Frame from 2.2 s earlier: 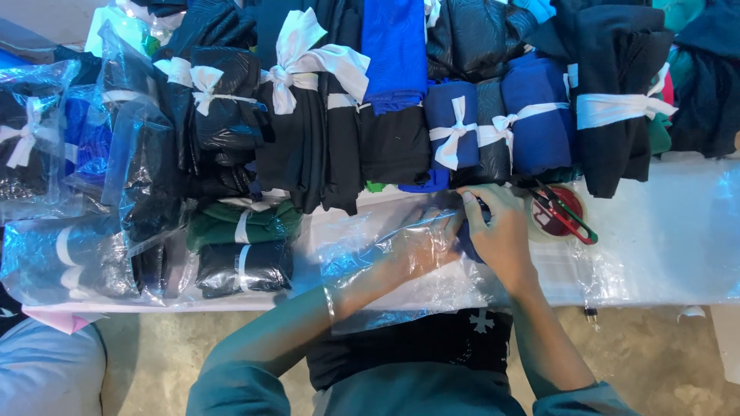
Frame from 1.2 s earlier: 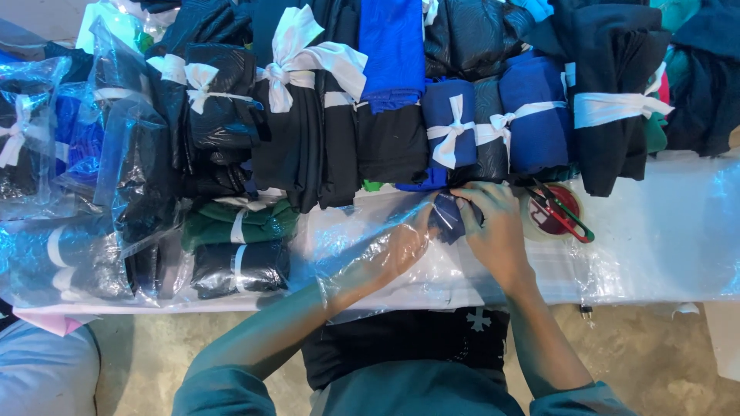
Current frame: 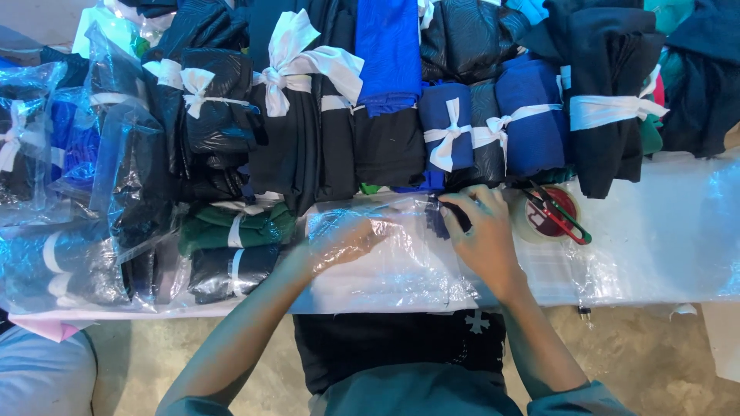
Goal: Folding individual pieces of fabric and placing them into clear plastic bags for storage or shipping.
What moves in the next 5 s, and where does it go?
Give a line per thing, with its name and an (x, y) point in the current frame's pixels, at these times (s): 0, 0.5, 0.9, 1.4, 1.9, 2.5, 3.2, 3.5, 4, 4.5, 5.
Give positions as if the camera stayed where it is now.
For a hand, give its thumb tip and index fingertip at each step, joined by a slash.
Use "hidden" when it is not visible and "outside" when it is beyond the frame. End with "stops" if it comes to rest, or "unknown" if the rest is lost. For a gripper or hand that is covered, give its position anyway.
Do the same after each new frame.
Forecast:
navy fabric roll with white bow: (446, 127) (446, 127) (446, 127) (446, 127) (446, 127) (451, 137) (432, 180) (382, 197) (283, 236) (264, 237) (287, 233)
left hand: (379, 242)/(386, 219) (320, 230)/(311, 229) (375, 200)/(358, 226) (378, 239)/(384, 232) (416, 211)/(410, 208) (437, 182)/(420, 161) (441, 199)/(412, 162) (406, 206)/(378, 167) (302, 231)/(268, 204) (278, 230)/(242, 204) (301, 237)/(270, 210)
right hand: (446, 209)/(440, 201) (448, 212)/(435, 201) (447, 211)/(432, 202) (436, 211)/(432, 203) (463, 178)/(471, 168) (453, 175)/(469, 168) (436, 223)/(461, 212) (402, 236)/(411, 224) (345, 259)/(323, 252) (332, 259)/(322, 261) (335, 248)/(331, 250)

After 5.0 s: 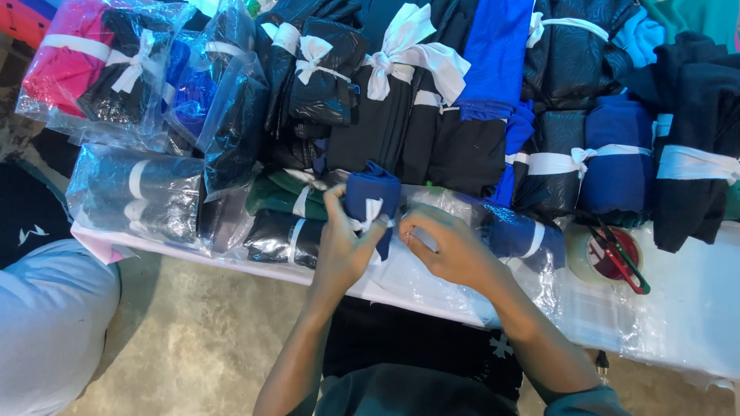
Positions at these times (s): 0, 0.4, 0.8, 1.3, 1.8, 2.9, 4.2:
navy fabric roll with white bow: (371, 210) (397, 228) (413, 244) (440, 247) (456, 255) (486, 282) (524, 282)
left hand: (386, 217)/(354, 186) (410, 237)/(385, 200) (425, 255)/(430, 239) (441, 264)/(449, 234) (466, 267)/(472, 242) (491, 308)/(510, 268) (515, 307)/(499, 253)
right hand: (405, 236)/(400, 238) (414, 229)/(407, 230) (412, 229)/(404, 231) (505, 228)/(494, 217) (518, 227)/(506, 215) (522, 218)/(507, 209) (521, 221)/(509, 211)

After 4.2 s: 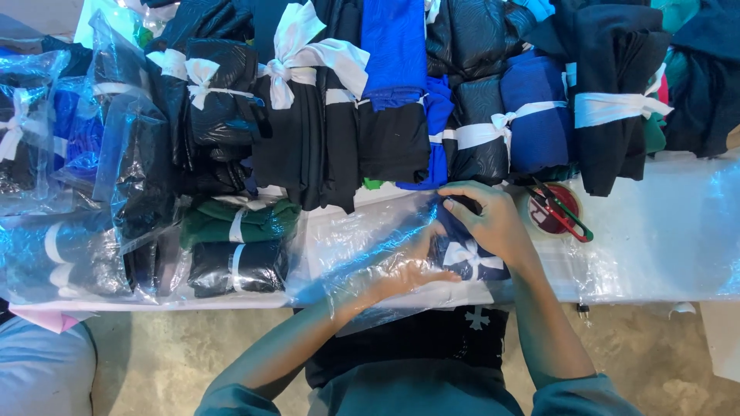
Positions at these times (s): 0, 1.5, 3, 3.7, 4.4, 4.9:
left hand: (462, 282)/(442, 231) (431, 268)/(434, 215) (360, 251)/(360, 241) (420, 247)/(397, 200) (426, 229)/(404, 205) (494, 163)/(463, 132)
right hand: (449, 197)/(437, 190) (436, 214)/(431, 194) (413, 223)/(414, 198) (446, 223)/(452, 192) (470, 209)/(470, 190) (486, 193)/(500, 164)

